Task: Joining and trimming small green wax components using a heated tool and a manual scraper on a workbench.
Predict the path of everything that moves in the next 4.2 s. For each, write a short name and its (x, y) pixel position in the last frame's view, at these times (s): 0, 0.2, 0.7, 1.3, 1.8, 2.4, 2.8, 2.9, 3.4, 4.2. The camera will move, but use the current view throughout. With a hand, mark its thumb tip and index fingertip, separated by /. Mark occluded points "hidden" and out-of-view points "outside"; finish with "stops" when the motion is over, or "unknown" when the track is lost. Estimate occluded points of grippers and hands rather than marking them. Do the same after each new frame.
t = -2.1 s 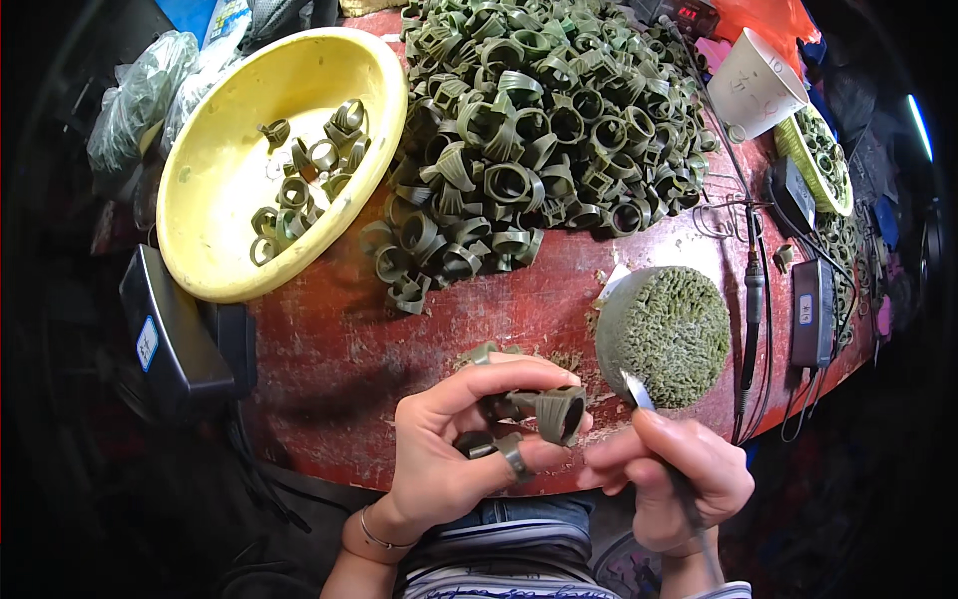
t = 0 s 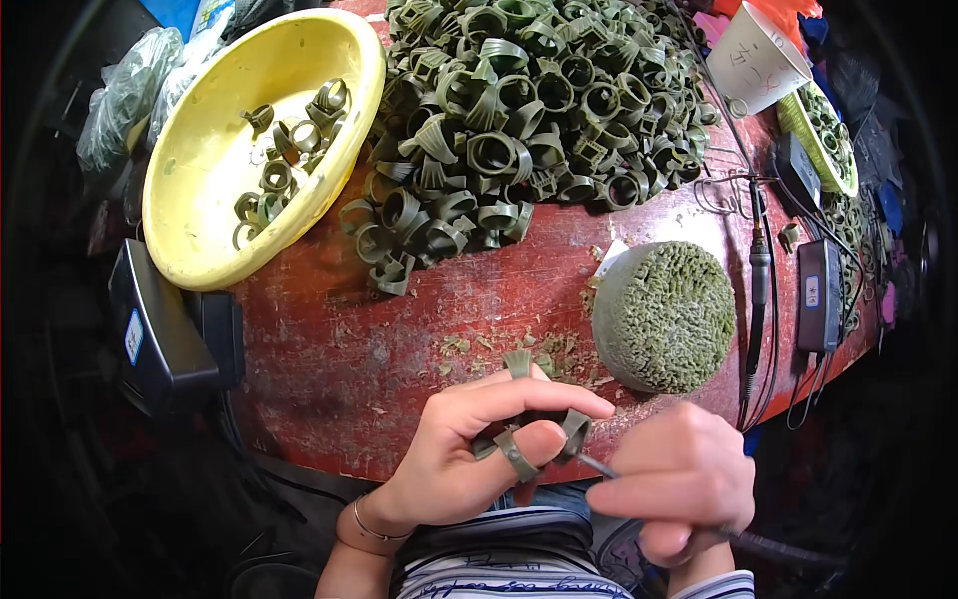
flat metal scraper: (704, 527) (713, 502) (672, 439) (664, 449) (684, 498) (692, 488) (737, 459) (766, 427) (553, 313) (708, 512)
bunch of green wax rings: (501, 437) (505, 435) (500, 439) (492, 437) (485, 435) (491, 434) (482, 414) (468, 401) (415, 388) (462, 416)
green wax ring: (572, 433) (567, 427) (593, 422) (574, 414) (564, 424) (567, 425) (554, 405) (531, 380) (410, 338) (449, 345)
green wax ring: hidden hidden hidden hidden hidden hidden (487, 223) (487, 223) (499, 227) (536, 417)
left hand: (569, 444)/(581, 407) (588, 450)/(582, 400) (598, 460)/(577, 384) (572, 453)/(561, 374) (556, 457)/(564, 378) (558, 454)/(567, 392) (528, 435)/(552, 361) (505, 420)/(527, 334) (440, 406)/(455, 358) (560, 471)/(525, 375)
right hand: (673, 535)/(618, 473) (653, 509)/(631, 458) (624, 421)/(621, 381) (631, 413)/(639, 348) (661, 528)/(666, 448) (631, 488)/(641, 440) (708, 458)/(661, 426) (692, 372)/(655, 348) (520, 266)/(533, 246) (656, 512)/(640, 426)

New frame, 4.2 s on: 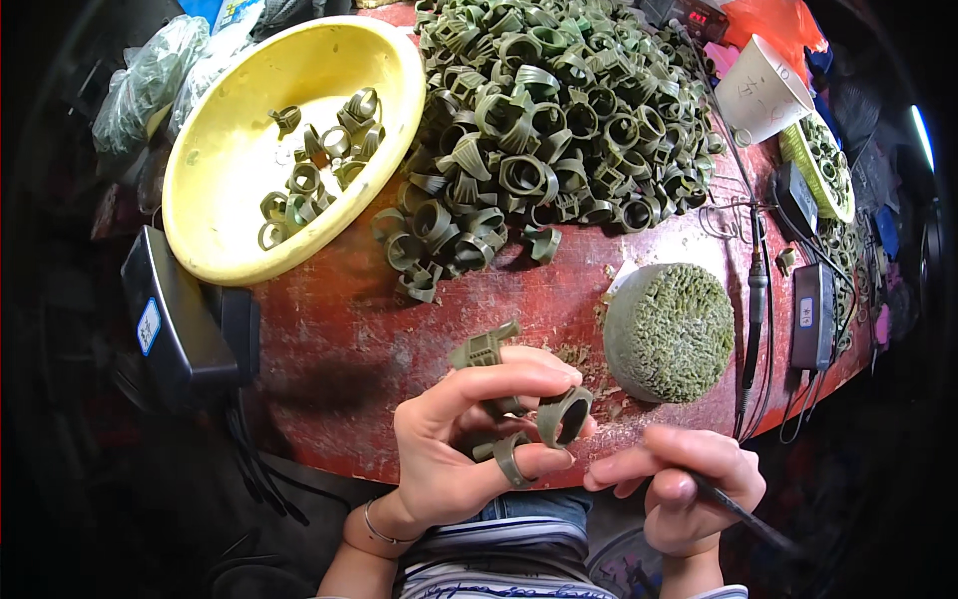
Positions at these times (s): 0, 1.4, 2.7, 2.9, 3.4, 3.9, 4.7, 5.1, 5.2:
flat metal scraper: (718, 499) (716, 462) (614, 423) (637, 445) (714, 475) (714, 465) (643, 448) (660, 283) (640, 297)
bunch of green wax rings: (491, 416) (507, 422) (483, 404) (490, 418) (495, 424) (502, 421) (488, 414) (479, 391) (477, 389)
green wax ring: (482, 349) (505, 348) hidden hidden hidden hidden hidden hidden hidden
green wax ring: (563, 416) (569, 420) (486, 395) hidden hidden hidden hidden hidden hidden
green wax ring: (542, 243) (542, 243) (555, 394) (557, 421) (571, 418) (574, 414) (541, 402) (516, 382) (516, 386)
left hand: (581, 468)/(552, 378) (584, 462)/(584, 387) (544, 423)/(549, 338) (557, 452)/(567, 375) (571, 463)/(570, 403) (570, 451)/(569, 379) (573, 441)/(572, 372) (539, 412)/(528, 337) (532, 409)/(523, 337)
right hand: (674, 498)/(655, 425) (672, 453)/(670, 425) (581, 415)/(544, 372) (596, 430)/(599, 379) (675, 487)/(643, 444) (648, 464)/(637, 438) (593, 417)/(594, 398) (630, 229)/(629, 202) (619, 232)/(620, 204)

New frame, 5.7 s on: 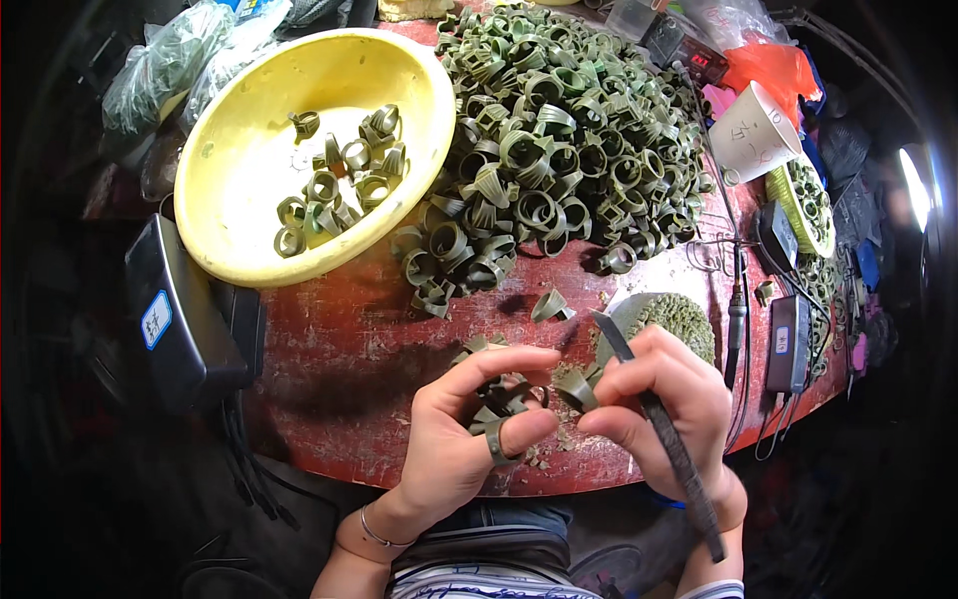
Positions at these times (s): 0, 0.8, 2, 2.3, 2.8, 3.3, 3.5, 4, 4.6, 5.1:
flat metal scraper: (660, 427) (639, 472) (704, 441) (703, 442) (700, 453) (652, 469) (681, 412) (640, 395) (628, 484) (705, 473)
bunch of green wax rings: (491, 404) (527, 436) (511, 432) (514, 434) (524, 432) (504, 427) (509, 411) (489, 399) (517, 427) (512, 431)
green wax ring: (575, 389) (582, 444) (573, 433) (570, 426) (574, 425) (571, 416) (533, 396) hidden hidden hidden
green wax ring: (551, 307) (551, 307) (551, 307) (551, 307) (551, 307) (551, 307) (551, 307) (581, 322) (579, 426) (576, 420)
left hand: (550, 421)/(545, 356) (578, 482)/(587, 408) (589, 463)/(576, 400) (576, 456)/(571, 388) (603, 448)/(567, 399) (583, 451)/(563, 390) (545, 427)/(542, 364) (537, 407)/(531, 371) (575, 459)/(576, 380) (562, 453)/(571, 388)
right hand: (573, 420)/(603, 393) (609, 448)/(613, 405) (627, 448)/(625, 427) (621, 448)/(621, 428) (617, 455)/(620, 430) (596, 439)/(603, 414) (625, 364)/(623, 333) (587, 355)/(604, 336) (568, 464)/(589, 440) (653, 477)/(636, 442)

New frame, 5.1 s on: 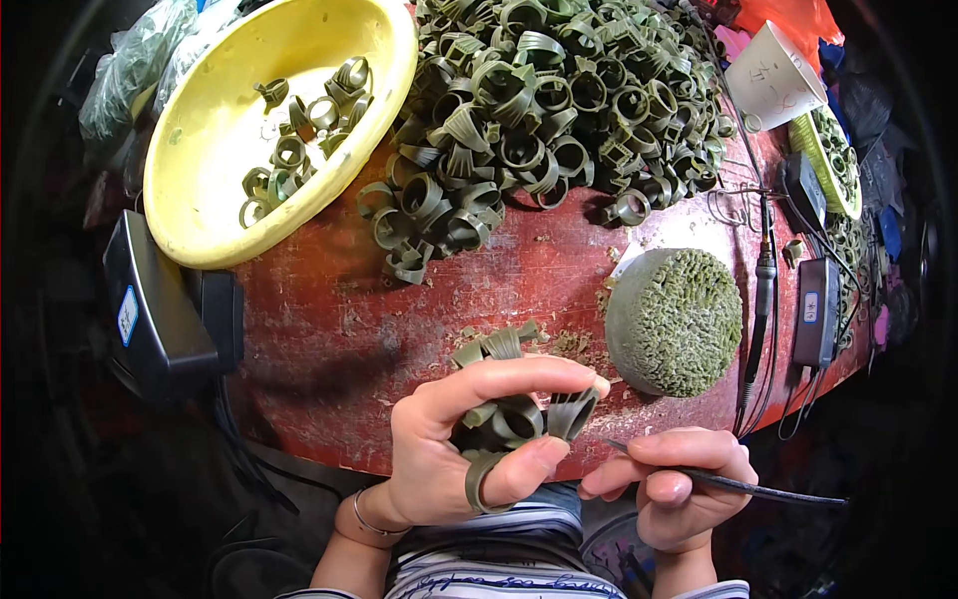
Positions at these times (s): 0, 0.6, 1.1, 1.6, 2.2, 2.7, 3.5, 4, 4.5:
flat metal scraper: (726, 482) (710, 469) (718, 472) (721, 467) (722, 523) (669, 472) (719, 399) (677, 359) (635, 486)
bunch of green wax rings: (498, 419) (499, 417) (513, 420) (513, 420) (539, 427) (528, 419) (498, 385) (473, 391) (488, 402)
green wax ring: (570, 413) (566, 426) (582, 424) (578, 413) (609, 425) (606, 411) (518, 375) hidden hidden
green wax ring: (627, 208) (627, 208) (627, 208) (627, 208) (627, 208) (627, 208) (627, 208) (617, 253) (553, 405)
left hand: (557, 447)/(570, 369) (545, 419)/(599, 390) (579, 421)/(604, 391) (585, 437)/(602, 380) (613, 454)/(606, 407) (604, 453)/(587, 380) (551, 429)/(537, 333) (515, 409)/(532, 332) (556, 454)/(550, 350)
right hand: (662, 486)/(648, 435) (632, 466)/(641, 434) (620, 462)/(635, 431) (672, 481)/(659, 450) (638, 532)/(619, 484) (601, 447)/(611, 420) (662, 325)/(666, 292) (629, 290)/(642, 274) (591, 457)/(598, 422)

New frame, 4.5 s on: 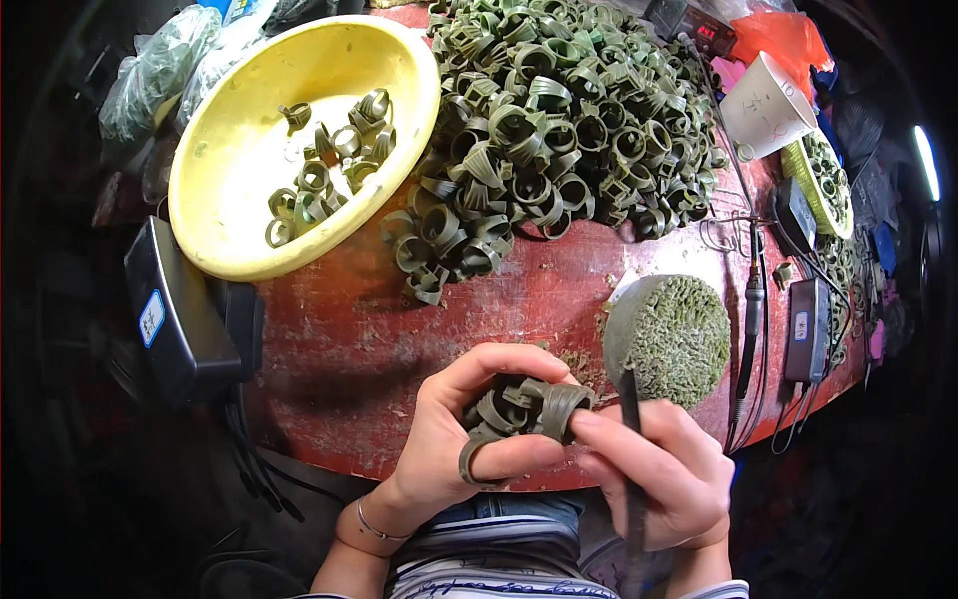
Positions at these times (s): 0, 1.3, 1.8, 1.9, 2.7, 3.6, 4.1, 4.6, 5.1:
flat metal scraper: (635, 487) (701, 493) (709, 490) (717, 479) (714, 473) (675, 460) (673, 469) (713, 492) (720, 476)
bunch of green wax rings: (501, 410) (507, 429) (508, 427) (516, 425) (515, 421) (516, 419) (515, 418) (517, 422) (522, 422)
green wax ring: (561, 410) (564, 437) (568, 431) (576, 429) (573, 420) (596, 403) (586, 427) stops
left hand: (563, 457)/(557, 365) (533, 450)/(557, 405) (538, 449)/(561, 413) (560, 452)/(572, 406) (570, 451)/(565, 397) (588, 447)/(577, 375) (595, 467)/(594, 395) (595, 463)/(600, 398) (594, 464)/(603, 399)
right hand: (595, 460)/(601, 428) (649, 516)/(640, 458) (641, 495)/(642, 454) (641, 478)/(642, 445) (621, 476)/(648, 438) (625, 414)/(629, 377) (626, 417)/(636, 366) (661, 488)/(655, 450) (658, 476)/(637, 445)

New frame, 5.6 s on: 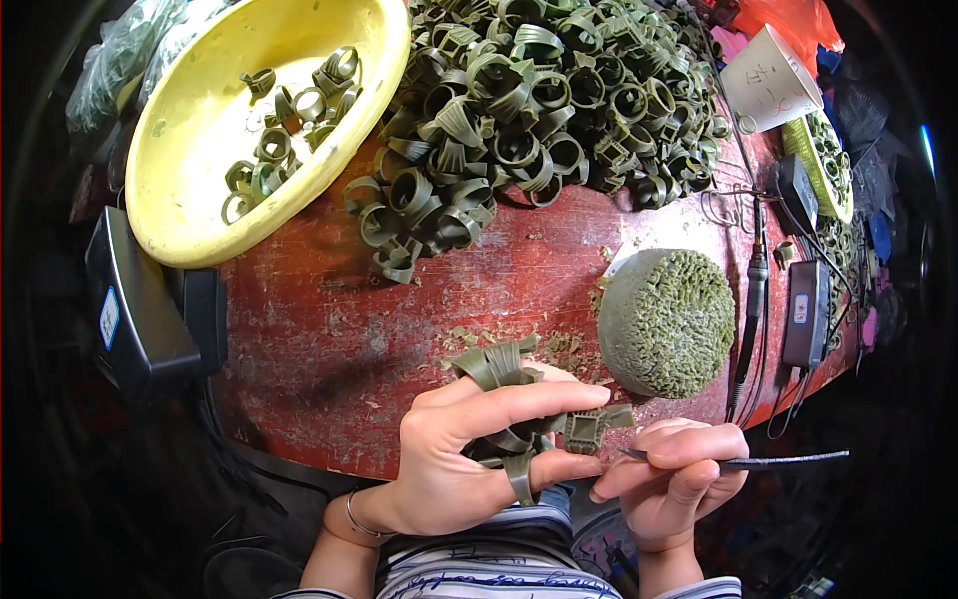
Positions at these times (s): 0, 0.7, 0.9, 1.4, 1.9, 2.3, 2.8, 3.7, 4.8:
flat metal scraper: (737, 464) (757, 481) (807, 367) (660, 253) (702, 359) (700, 482) (669, 501) (695, 517) (716, 524)
bunch of green wax rings: (503, 415) (473, 412) (480, 418) (353, 362) (266, 136) (248, 118) (272, 133) stops
green wax ring: (587, 430) (575, 431) (534, 418) (456, 330) hidden hidden hidden hidden hidden
green wax ring: (648, 192) (648, 192) (648, 192) (665, 185) (666, 263) (630, 404) (593, 434) (550, 479) (569, 484)
left hand: (587, 465)/(596, 392) (577, 454)/(569, 381) (549, 455)/(530, 356) (467, 340)/(431, 278) (311, 128)/(283, 118) (286, 119)/(265, 88) (585, 468)/(591, 393) (560, 514)/(545, 444) (550, 513)/(579, 436)
right hand: (696, 480)/(657, 447) (742, 474)/(711, 430) (750, 270)/(734, 253) (649, 202)/(678, 200) (658, 292)/(675, 282) (614, 436)/(649, 420) (594, 458)/(619, 440) (602, 511)/(609, 479) (637, 521)/(631, 482)

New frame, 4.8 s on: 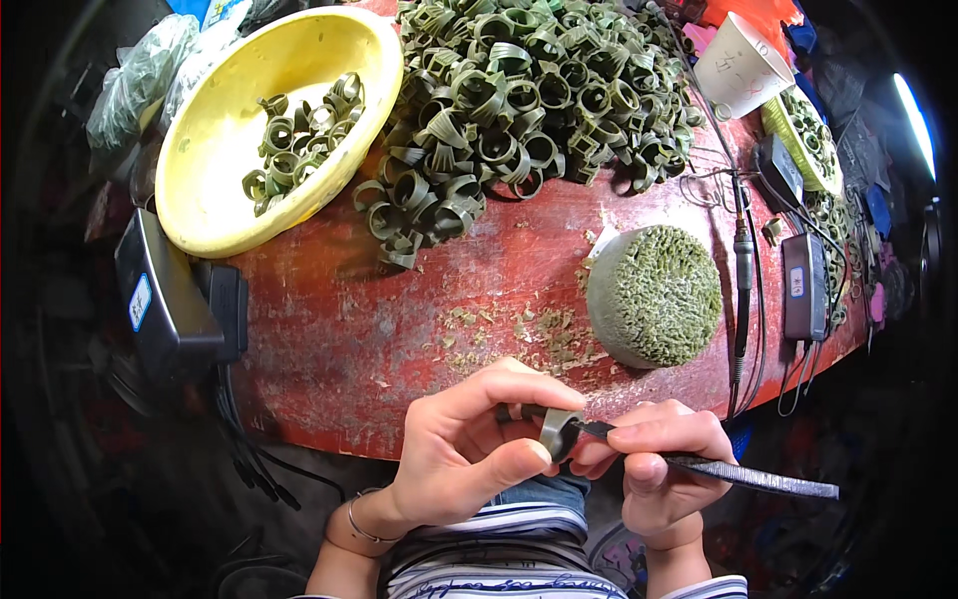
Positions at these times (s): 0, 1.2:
flat metal scraper: (711, 467) (654, 478)
green wax ring: (557, 433) (573, 420)
left hand: (540, 461)/(565, 390) (573, 465)/(568, 384)
right hand: (626, 464)/(619, 433) (584, 440)/(588, 418)

